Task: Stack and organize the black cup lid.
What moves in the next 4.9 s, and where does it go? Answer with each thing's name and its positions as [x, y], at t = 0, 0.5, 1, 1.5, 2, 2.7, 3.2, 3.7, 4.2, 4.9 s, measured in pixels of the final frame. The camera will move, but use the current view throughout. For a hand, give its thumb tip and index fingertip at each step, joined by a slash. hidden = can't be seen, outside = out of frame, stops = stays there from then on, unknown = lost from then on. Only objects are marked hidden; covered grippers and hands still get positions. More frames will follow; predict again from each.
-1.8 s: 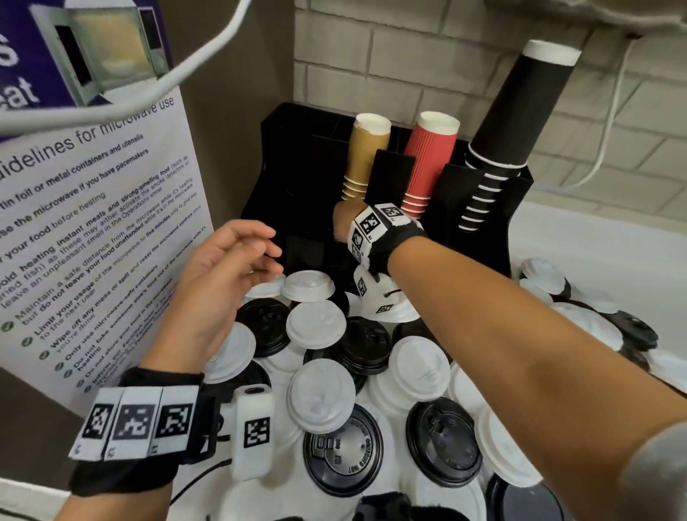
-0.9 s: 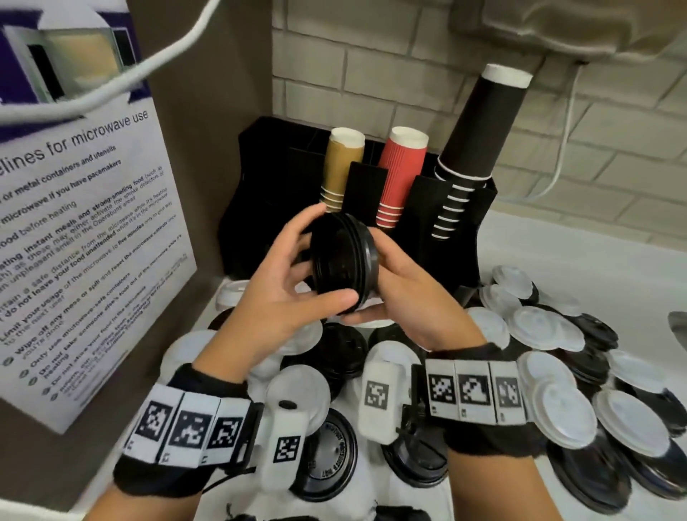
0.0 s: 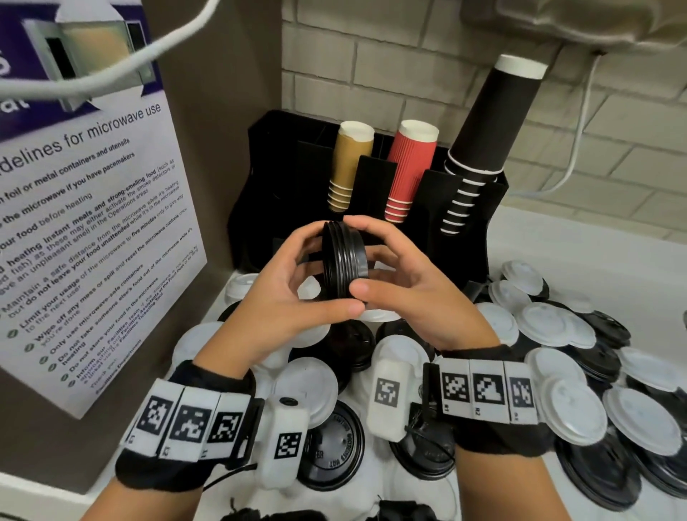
stack of black cup lids: [343, 261] [275, 254] [266, 267] [273, 268] [292, 269] [224, 231] [223, 234] [245, 242] [299, 270] [223, 196]
black cup lid: [347, 344] [347, 344] [347, 344] [348, 293] [307, 270] hidden hidden hidden hidden hidden
black cup lid: [229, 313] [229, 313] [229, 313] [229, 313] [237, 323] [243, 331] [234, 333] [299, 244] [320, 276] hidden
left hand: [360, 306]/[341, 221] [271, 242]/[291, 235] [259, 239]/[277, 246] [267, 237]/[285, 250] [288, 234]/[312, 234] [218, 197]/[237, 201] [220, 201]/[241, 203] [246, 214]/[264, 205] [303, 240]/[322, 232] [235, 176]/[236, 158]
right hand: [348, 284]/[346, 215] [347, 371]/[335, 313] [346, 337]/[336, 282] [349, 320]/[335, 264] [309, 297]/[305, 231] [250, 330]/[239, 309] [252, 344]/[222, 311] [287, 248]/[296, 202] [315, 281]/[321, 230] [256, 360]/[225, 352]

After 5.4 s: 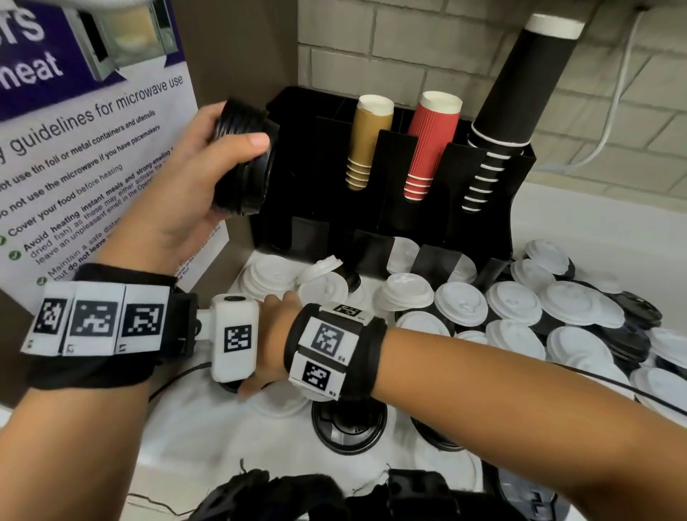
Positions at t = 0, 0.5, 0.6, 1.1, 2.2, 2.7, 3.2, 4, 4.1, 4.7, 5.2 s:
stack of black cup lids: [245, 158] [253, 156] [254, 156] [333, 224] [289, 216] [289, 217] [303, 230] [335, 235] [333, 233] [294, 211] [298, 215]
black cup lid: [231, 385] [279, 309] [309, 282] [389, 241] hidden hidden hidden hidden hidden hidden hidden
black cup lid: [344, 334] [344, 334] [344, 334] [344, 334] [344, 334] [335, 336] [378, 243] [354, 234] [350, 231] hidden hidden
black cup lid: [345, 281] [345, 281] [345, 281] [345, 281] [345, 281] [345, 281] [345, 281] [345, 281] [345, 281] [346, 305] [345, 296]
left hand: [259, 136]/[261, 112] [266, 135]/[267, 110] [268, 137]/[266, 111] [350, 213]/[347, 185] [303, 203]/[287, 175] [304, 203]/[289, 174] [319, 219]/[310, 189] [346, 228]/[343, 189] [347, 228]/[338, 189] [308, 202]/[294, 172] [312, 206]/[302, 177]
right hand: [236, 389]/[229, 331] [265, 333]/[247, 280] [301, 298]/[283, 251] [404, 243]/[392, 216] [362, 342]/[352, 314] [334, 356]/[327, 297] [376, 263]/[385, 206] [354, 260]/[360, 191] [351, 250]/[361, 185] [343, 313]/[346, 265] [347, 301]/[348, 261]

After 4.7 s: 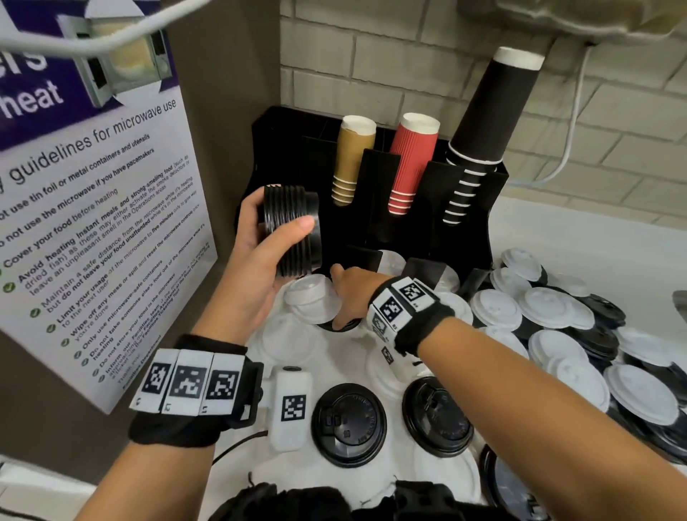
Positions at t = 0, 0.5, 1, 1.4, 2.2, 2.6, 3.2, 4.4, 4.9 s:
stack of black cup lids: [291, 230] [294, 234] [321, 246] [355, 261] [292, 226] [291, 232] [330, 258] [358, 273] [356, 272]
black cup lid: [341, 320] [340, 311] [400, 259] [400, 263] hidden hidden hidden hidden hidden
black cup lid: [349, 424] [349, 424] [349, 424] [349, 424] [349, 424] [335, 432] [375, 276] hidden hidden
black cup lid: [438, 416] [438, 416] [438, 416] [438, 416] [438, 416] [438, 416] [438, 416] [438, 416] [445, 432]
left hand: [307, 222]/[288, 191] [311, 226]/[296, 196] [339, 240]/[324, 203] [372, 265]/[356, 213] [309, 220]/[283, 188] [308, 225]/[287, 194] [347, 257]/[327, 215] [336, 251]/[363, 252] [332, 250]/[360, 249]
right hand: [336, 328]/[336, 280] [340, 315]/[338, 275] [388, 281]/[390, 225] [386, 279]/[387, 215] [332, 436]/[311, 350] [353, 449]/[308, 385] [372, 292]/[381, 242] [398, 310]/[404, 285] [454, 436]/[399, 379]

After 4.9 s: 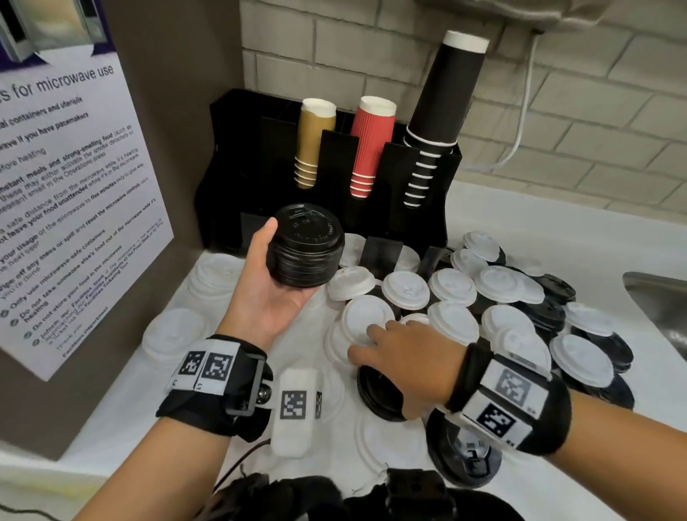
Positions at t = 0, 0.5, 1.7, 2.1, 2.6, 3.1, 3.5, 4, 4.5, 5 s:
stack of black cup lids: [305, 245] [301, 239] [312, 251] [305, 238] [290, 229] [305, 233] [324, 239] [339, 249] [354, 270] [317, 245]
black cup lid: [384, 391] [358, 294] hidden hidden hidden hidden hidden hidden hidden hidden
black cup lid: [464, 449] [464, 449] [464, 449] [464, 449] [464, 449] [455, 447] [446, 437] [403, 228] [367, 246] hidden
white cup lid: hidden hidden hidden [429, 395] [394, 327] [414, 339] stops
left hand: [278, 221]/[311, 223] [274, 214]/[302, 217] [290, 227]/[311, 216] [283, 218]/[299, 203] [264, 209]/[281, 196] [281, 212]/[295, 200] [305, 219]/[316, 203] [335, 263]/[332, 216] [355, 291]/[356, 230] [314, 262]/[314, 215]
right hand: [403, 402]/[352, 351] [374, 320]/[354, 262] [349, 254]/[358, 223] [437, 442]/[403, 365] [386, 369]/[371, 306] [479, 485]/[428, 393] [467, 479]/[415, 393] [407, 243]/[403, 189] [365, 262]/[349, 218] [389, 246]/[384, 245]

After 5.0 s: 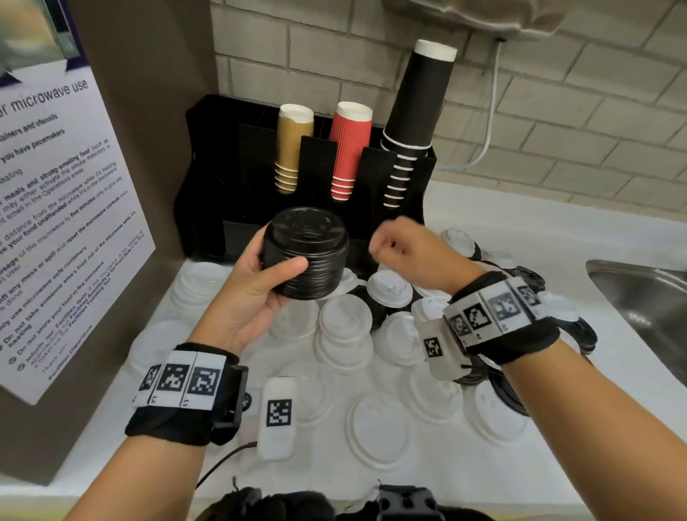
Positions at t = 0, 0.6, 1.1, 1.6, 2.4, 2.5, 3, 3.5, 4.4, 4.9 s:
stack of black cup lids: [306, 252] [292, 250] [313, 250] [340, 260] [341, 264] [341, 263] [318, 253] [312, 258] stops
black cup lid: [375, 307] [357, 300] [378, 228] [359, 232] [353, 242] [353, 241] hidden hidden hidden hidden
black cup lid: hidden hidden [399, 299] [399, 299] [399, 299] [399, 299] [399, 299] [396, 306] [375, 322] [381, 324]
left hand: [306, 271]/[301, 223] [301, 267]/[285, 219] [323, 270]/[305, 220] [346, 287]/[335, 226] [350, 290]/[335, 233] [349, 292]/[334, 232] [327, 280]/[308, 225] [315, 284]/[303, 231] [320, 288]/[301, 236] [320, 285]/[303, 231]
right hand: [373, 249]/[368, 248] [349, 321]/[349, 282] [375, 226]/[373, 211] [355, 243]/[349, 216] [345, 266]/[338, 230] [343, 264]/[338, 226] [389, 301]/[417, 273] [387, 311]/[412, 294] [361, 326]/[372, 284] [386, 349]/[377, 302]

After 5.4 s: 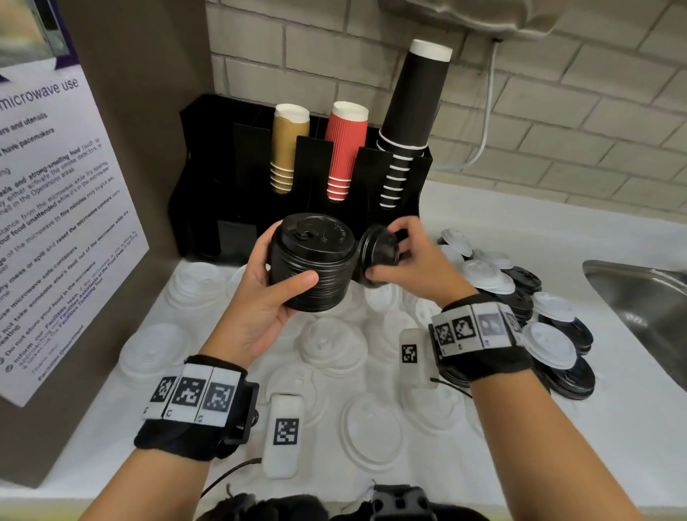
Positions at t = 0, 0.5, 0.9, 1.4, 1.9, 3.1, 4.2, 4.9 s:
stack of black cup lids: [312, 262] [340, 281] [342, 281] [332, 270] [338, 272] [373, 291] [387, 264] [409, 273]
black cup lid: [376, 256] [372, 248] [361, 255] hidden hidden hidden hidden hidden
black cup lid: [451, 372] [451, 372] [451, 372] [451, 372] [445, 351] [402, 269] hidden hidden
black cup lid: hidden hidden hidden [521, 404] hidden hidden [524, 389] [506, 313]
left hand: [319, 283]/[298, 225] [346, 300]/[338, 238] [344, 299]/[335, 241] [331, 270]/[317, 235] [333, 274]/[321, 235] [364, 298]/[358, 250] [370, 244]/[376, 235] [393, 264]/[397, 242]
right hand: [366, 272]/[385, 233] [366, 262]/[359, 231] [348, 276]/[345, 242] [416, 297]/[424, 289] [446, 369]/[429, 323] [387, 278]/[375, 238] [504, 394]/[511, 346] [488, 319]/[490, 268]

